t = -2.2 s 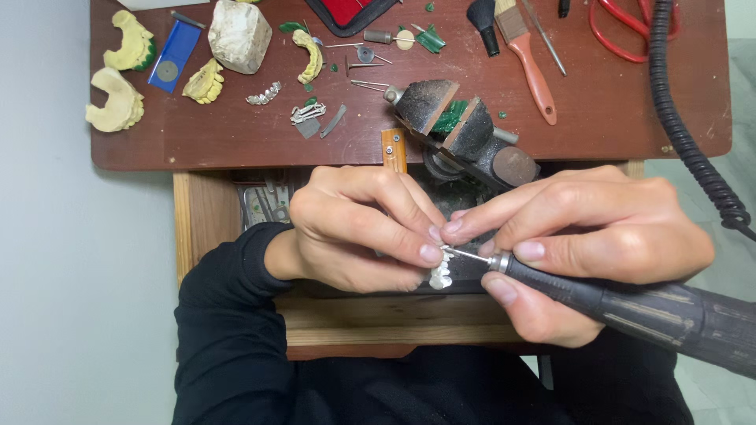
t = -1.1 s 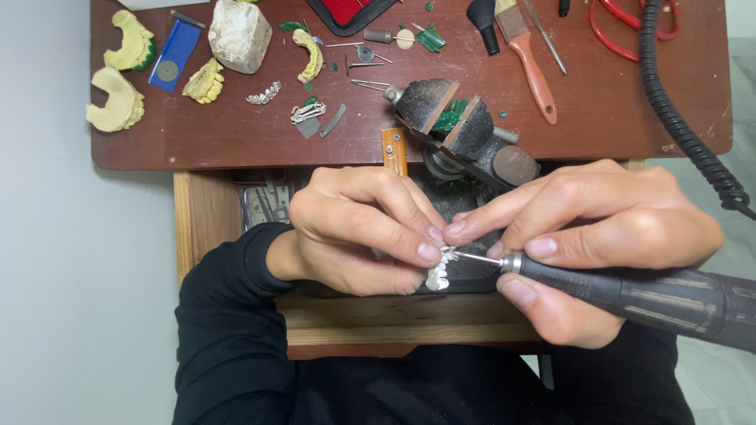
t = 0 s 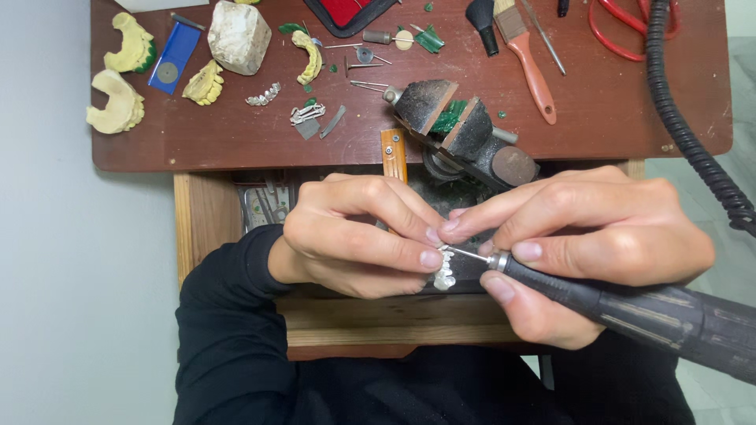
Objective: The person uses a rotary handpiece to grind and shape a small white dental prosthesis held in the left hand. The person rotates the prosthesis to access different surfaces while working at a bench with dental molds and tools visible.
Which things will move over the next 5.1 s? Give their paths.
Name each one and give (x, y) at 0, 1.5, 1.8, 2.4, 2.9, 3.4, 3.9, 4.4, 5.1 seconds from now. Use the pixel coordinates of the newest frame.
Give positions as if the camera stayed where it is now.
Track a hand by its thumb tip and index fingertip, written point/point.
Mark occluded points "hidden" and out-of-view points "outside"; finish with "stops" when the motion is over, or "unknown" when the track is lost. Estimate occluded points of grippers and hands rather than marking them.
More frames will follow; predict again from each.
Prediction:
dark gray rotary handpiece with coiled cord: (619, 307) (620, 305) (618, 308) (619, 311) (629, 286) (624, 304) (619, 319) stops
right hand: (493, 275)/(533, 261) (492, 275)/(533, 256) (491, 276)/(532, 258) (496, 277)/(532, 260) (511, 274)/(545, 254) (494, 280)/(539, 263) (489, 286)/(533, 265) (489, 286)/(531, 268) (495, 289)/(533, 265)

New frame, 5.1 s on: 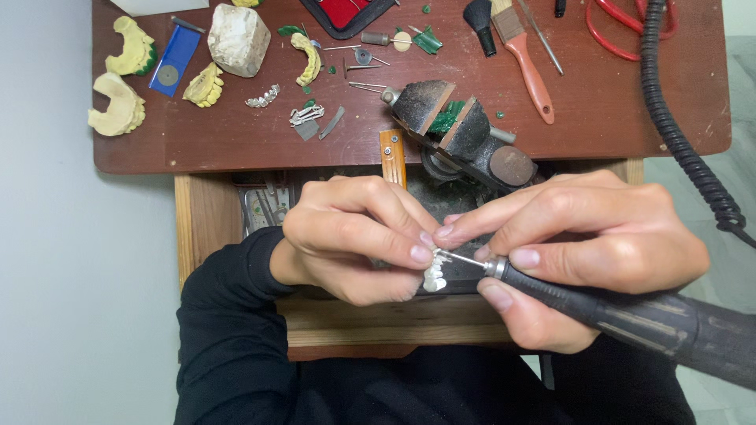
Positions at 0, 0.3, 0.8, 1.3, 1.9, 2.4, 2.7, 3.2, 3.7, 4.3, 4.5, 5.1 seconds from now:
dark gray rotary handpiece with coiled cord: (615, 315) (623, 303) (608, 325) (607, 332) (623, 311) (624, 323) (618, 324) (599, 335) (598, 334) (601, 331) (605, 328) (610, 313)
right hand: (491, 288)/(528, 263) (499, 275)/(540, 260) (478, 282)/(526, 269) (480, 288)/(527, 274) (498, 285)/(538, 266) (505, 291)/(543, 266) (492, 289)/(534, 273) (469, 283)/(514, 274) (465, 280)/(510, 272) (468, 274)/(510, 267) (473, 281)/(518, 267) (480, 283)/(520, 261)

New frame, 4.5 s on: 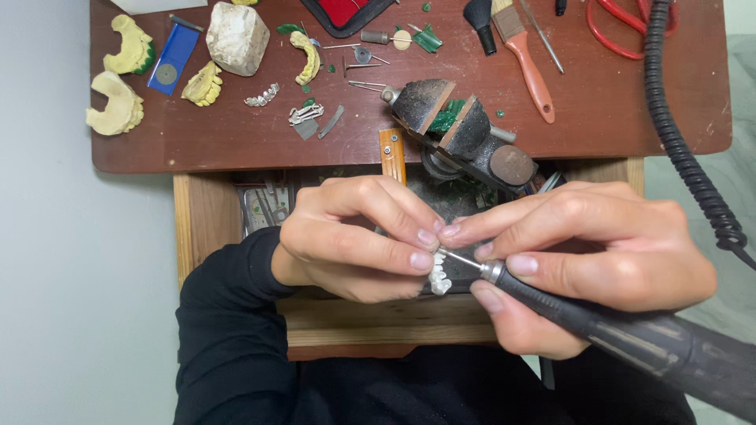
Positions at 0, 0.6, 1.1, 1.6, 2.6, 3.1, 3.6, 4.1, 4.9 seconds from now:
dark gray rotary handpiece with coiled cord: (608, 329) (613, 313) (610, 317) (615, 310) (621, 305) (616, 314) (627, 301) (618, 315) (624, 301)
right hand: (475, 281)/(520, 267) (482, 283)/(523, 261) (476, 284)/(517, 263) (481, 281)/(522, 263) (492, 279)/(538, 263) (486, 282)/(525, 263) (498, 280)/(540, 261) (489, 288)/(527, 264) (496, 281)/(539, 263)

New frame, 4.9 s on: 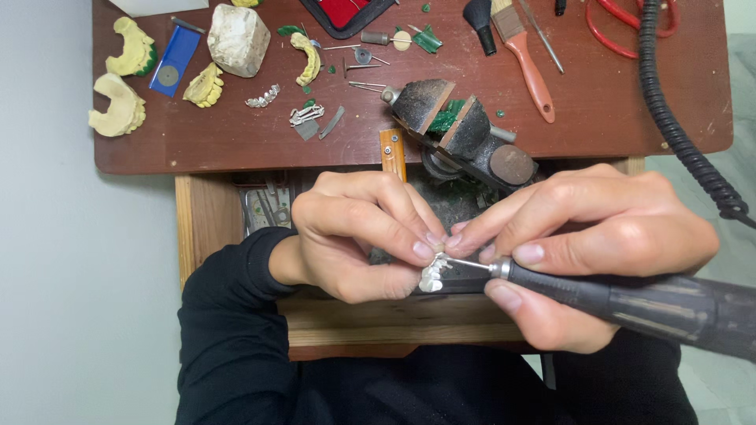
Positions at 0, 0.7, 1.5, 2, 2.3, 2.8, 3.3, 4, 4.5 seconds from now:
small silvery-white dental prosthesis: (433, 270) (435, 268) (435, 270) (438, 273) (436, 271) (437, 232) (454, 233) (447, 222) (457, 217)
dark gray rotary handpiece with coiled cord: (622, 300) (617, 305) (624, 300) (617, 306) (623, 306) (627, 314) (640, 306) (629, 287) (625, 255)
left hand: (432, 276)/(423, 252) (431, 272)/(425, 253) (435, 273)/(423, 252) (430, 281)/(423, 263) (430, 279)/(424, 257) (427, 240)/(417, 198) (429, 254)/(435, 232) (435, 250)/(430, 227) (445, 242)/(444, 228)
right hand: (495, 280)/(538, 262) (490, 286)/(527, 257) (498, 281)/(537, 257) (486, 280)/(521, 258) (492, 280)/(532, 262) (499, 282)/(545, 265) (515, 284)/(553, 262) (514, 264)/(555, 241) (517, 250)/(544, 223)

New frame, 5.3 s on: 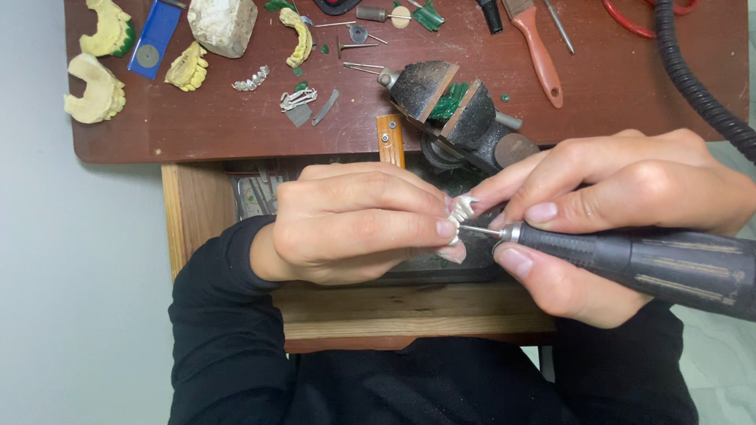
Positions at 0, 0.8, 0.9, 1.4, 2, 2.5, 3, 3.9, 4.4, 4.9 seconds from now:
small silvery-white dental prosthesis: (458, 216) (456, 215) (458, 221) (410, 209) (422, 255) (423, 258) (426, 258) (432, 260) stops
dark gray rotary handpiece with coiled cord: (631, 259) (634, 268) (646, 266) (646, 312) (630, 319) (620, 318) (619, 317) (633, 299) stops
left hand: (440, 240)/(449, 226) (442, 241)/(446, 229) (453, 246)/(447, 234) (433, 258)/(406, 224) (432, 254)/(412, 228) (427, 259)/(416, 245) (431, 259)/(420, 246) (435, 265)/(427, 245) stops
right hand: (506, 246)/(551, 220) (502, 251)/(537, 228) (518, 245)/(553, 226) (503, 272)/(560, 247) (485, 284)/(533, 259) (475, 275)/(525, 257) (472, 274)/(524, 257) (483, 274)/(534, 250) stops

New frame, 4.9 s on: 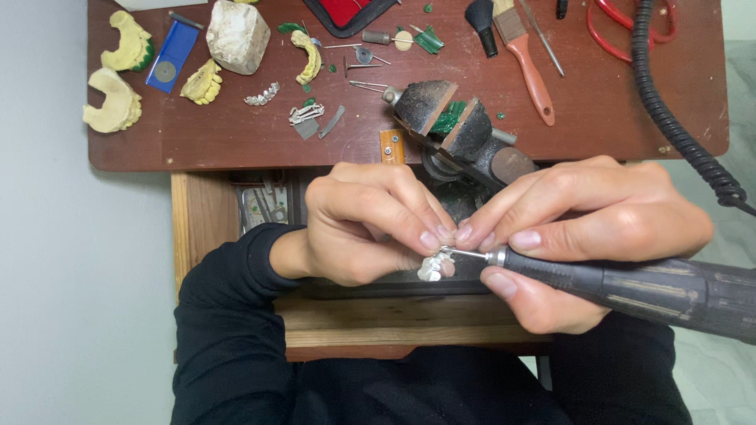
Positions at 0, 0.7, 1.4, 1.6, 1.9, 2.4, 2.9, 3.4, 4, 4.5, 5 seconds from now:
small silvery-white dental prosthesis: (435, 262) (434, 268) (439, 268) (439, 271) (440, 268) (437, 276) (438, 271) (438, 276) (433, 278) (433, 274) (437, 272)
dark gray rotary handpiece with coiled cord: (619, 287) (629, 276) (620, 283) (621, 288) (618, 303) (622, 325) (607, 327) (605, 331) (620, 329) (601, 334) (602, 335)
left hand: (436, 265)/(429, 245) (435, 275)/(430, 252) (437, 273)/(432, 251) (435, 277)/(433, 256) (438, 264)/(433, 254) (434, 265)/(430, 262) (436, 265)/(432, 259) (436, 262)/(435, 261) (433, 274)/(429, 263) (433, 266)/(431, 260) (437, 264)/(433, 257)
right hand: (486, 272)/(531, 247) (511, 267)/(541, 248) (488, 268)/(526, 250) (488, 272)/(524, 252) (484, 274)/(524, 256) (497, 286)/(537, 272) (480, 274)/(524, 273) (485, 284)/(524, 275) (493, 295)/(531, 275) (478, 282)/(522, 276) (481, 282)/(523, 274)

